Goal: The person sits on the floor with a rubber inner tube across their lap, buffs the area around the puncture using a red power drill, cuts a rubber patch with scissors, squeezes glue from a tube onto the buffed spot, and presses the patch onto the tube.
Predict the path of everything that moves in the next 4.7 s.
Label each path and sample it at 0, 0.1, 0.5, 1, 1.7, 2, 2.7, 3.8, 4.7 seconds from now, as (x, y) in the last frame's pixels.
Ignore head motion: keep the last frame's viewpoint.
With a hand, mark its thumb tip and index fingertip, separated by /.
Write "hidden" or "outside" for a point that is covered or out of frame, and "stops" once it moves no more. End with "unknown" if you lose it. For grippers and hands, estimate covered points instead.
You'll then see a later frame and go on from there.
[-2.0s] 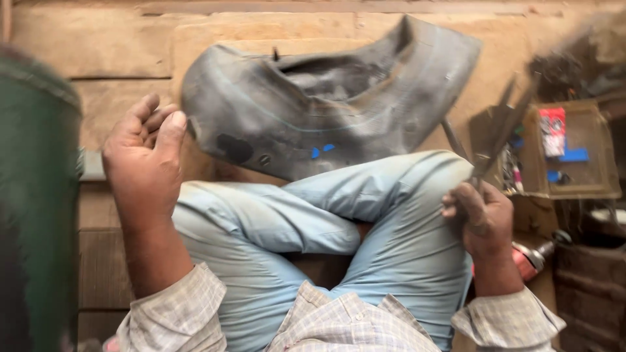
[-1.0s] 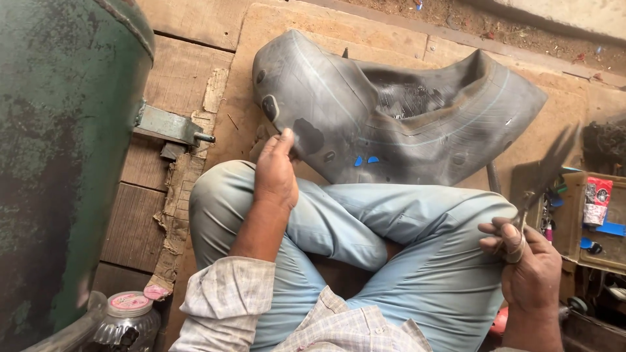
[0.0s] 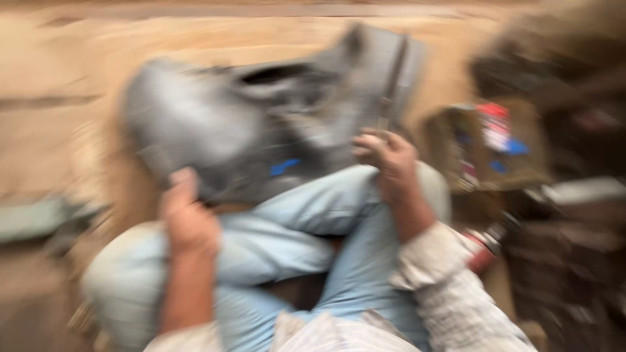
grey rubber inner tube: (274, 122) (263, 118) (263, 123) (239, 117) (257, 118) (260, 120) (271, 133) stops
large metal scissors: (386, 110) (414, 109) (422, 185) (411, 195) (411, 195) (411, 195) (414, 189) (324, 223) (306, 226)
small black rubber patch: (514, 158) (514, 158) (514, 158) (514, 158) (501, 162) (505, 167) hidden (272, 204) (276, 212)
left hand: (183, 172)/(190, 163) (169, 168)/(182, 160) (180, 169)/(179, 169) (144, 204)/(146, 198) (167, 177)/(169, 180) (180, 179)/(173, 179) (288, 230)/(304, 242) (267, 208)/(258, 192) (273, 211)/(265, 196)
right hand: (366, 137)/(364, 132) (395, 133)/(396, 126) (444, 217)/(454, 199) (522, 169)/(521, 164) (497, 167)/(510, 154) (506, 168)/(514, 164) (423, 212)/(426, 199) (316, 270)/(323, 267) (299, 268)/(309, 272)

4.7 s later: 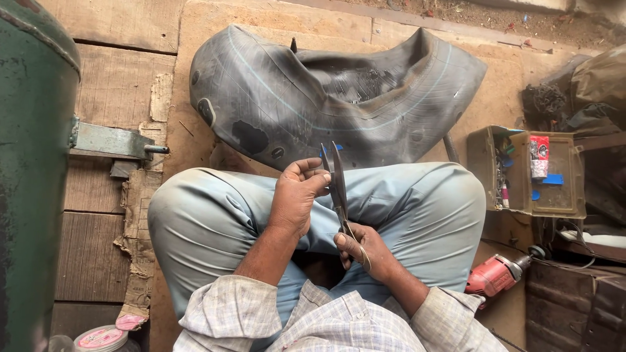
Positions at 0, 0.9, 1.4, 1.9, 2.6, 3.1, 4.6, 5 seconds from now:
large metal scissors: (340, 207) (340, 207) (341, 207) (340, 207) (341, 204) (339, 203) (440, 179) (520, 214)
small black rubber patch: (326, 180) (329, 180) (330, 181) (332, 182) (334, 182) (334, 182) (310, 160) hidden
left hand: (327, 175)/(321, 162) (330, 173)/(330, 176) (332, 174)/(332, 179) (332, 174)/(332, 178) (337, 177)/(336, 180) (334, 178)/(336, 179) (322, 158)/(318, 160) (346, 145)/(331, 117)
right hand: (336, 236)/(340, 246) (336, 236)/(343, 247) (339, 235)/(348, 249) (337, 238)/(347, 251) (336, 235)/(344, 247) (336, 233)/(344, 245) (445, 220)/(418, 227) (510, 229)/(492, 239)

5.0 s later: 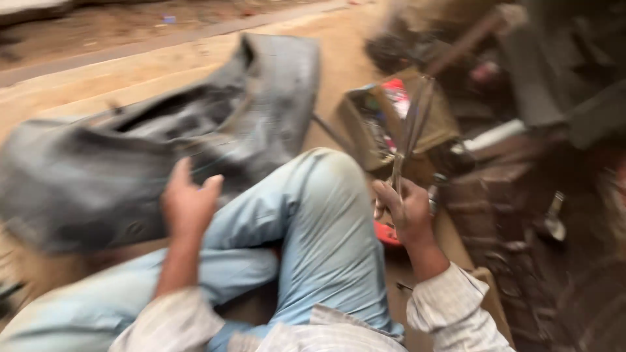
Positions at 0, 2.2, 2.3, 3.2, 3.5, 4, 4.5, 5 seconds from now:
grey rubber inner tube: (176, 152) (170, 154) (167, 154) (165, 146) (169, 142) (175, 141) (168, 140) (165, 157)
red glue tube: (397, 100) hidden hidden (150, 126) (151, 126) (152, 126) (175, 105) (243, 113)
left hand: (215, 180)/(187, 162) (82, 238)/(93, 229) (91, 241)/(97, 231) (135, 229)/(138, 216) (137, 230)/(133, 219) (139, 229)/(133, 218) (140, 231)/(134, 219) (148, 236)/(134, 225)

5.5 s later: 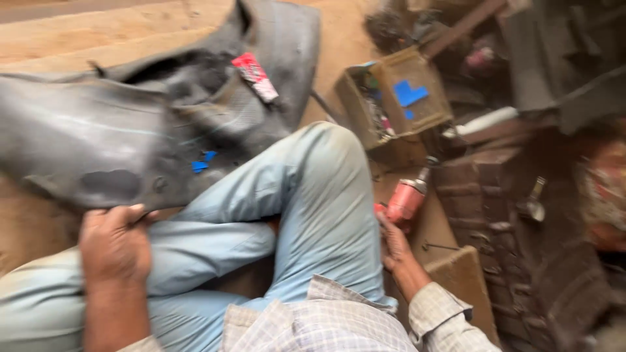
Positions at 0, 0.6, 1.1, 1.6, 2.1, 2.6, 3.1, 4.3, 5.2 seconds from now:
grey rubber inner tube: (171, 122) (167, 136) (164, 136) (167, 136) (151, 139) (144, 137) (140, 140) (138, 145) (145, 139)
red power drill: (404, 203) (425, 201) (444, 192) (456, 152) (261, 210) (242, 215) (240, 217) (239, 217) (237, 210)
left hand: (134, 206)/(119, 203) (92, 205)/(107, 194) (73, 205)/(104, 191) (74, 202)/(105, 187) (66, 208)/(96, 196) (61, 214)/(95, 199) (59, 216)/(96, 198) (58, 217)/(94, 202) (66, 212)/(95, 207)
right hand: (379, 213)/(366, 214) (437, 215)/(430, 208) (473, 207)/(466, 196) (497, 217)/(479, 192) (293, 225)/(269, 244) (278, 218)/(261, 251) (275, 219)/(260, 254) (272, 219)/(260, 252) (271, 214)/(257, 246)

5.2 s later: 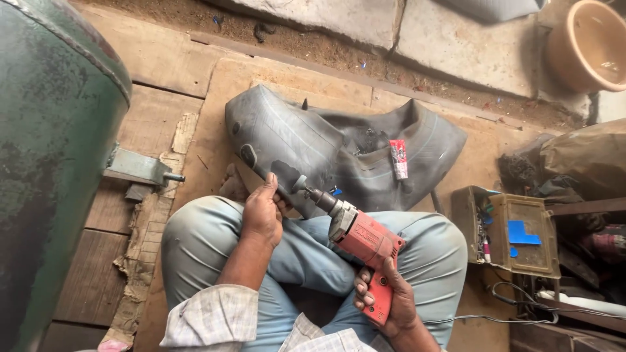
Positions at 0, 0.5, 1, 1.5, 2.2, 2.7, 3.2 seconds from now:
right hand: (393, 258)/(367, 277) (399, 256)/(373, 273) (391, 260)/(365, 280) (396, 260)/(368, 277) (399, 250)/(370, 265) (389, 252)/(361, 272) (388, 257)/(362, 274)

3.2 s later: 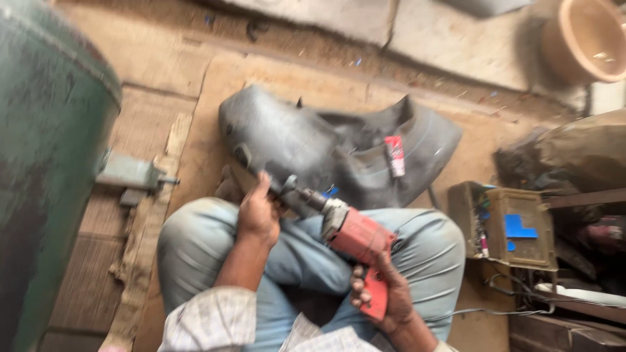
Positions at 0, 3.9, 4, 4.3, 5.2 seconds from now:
grey rubber inner tube: (335, 156) (340, 145) (340, 145) (340, 145) (331, 109)
right hand: (386, 254)/(360, 271) (421, 167)/(419, 178) (421, 167)/(419, 177) (419, 169)/(415, 178) (412, 164)/(407, 175)

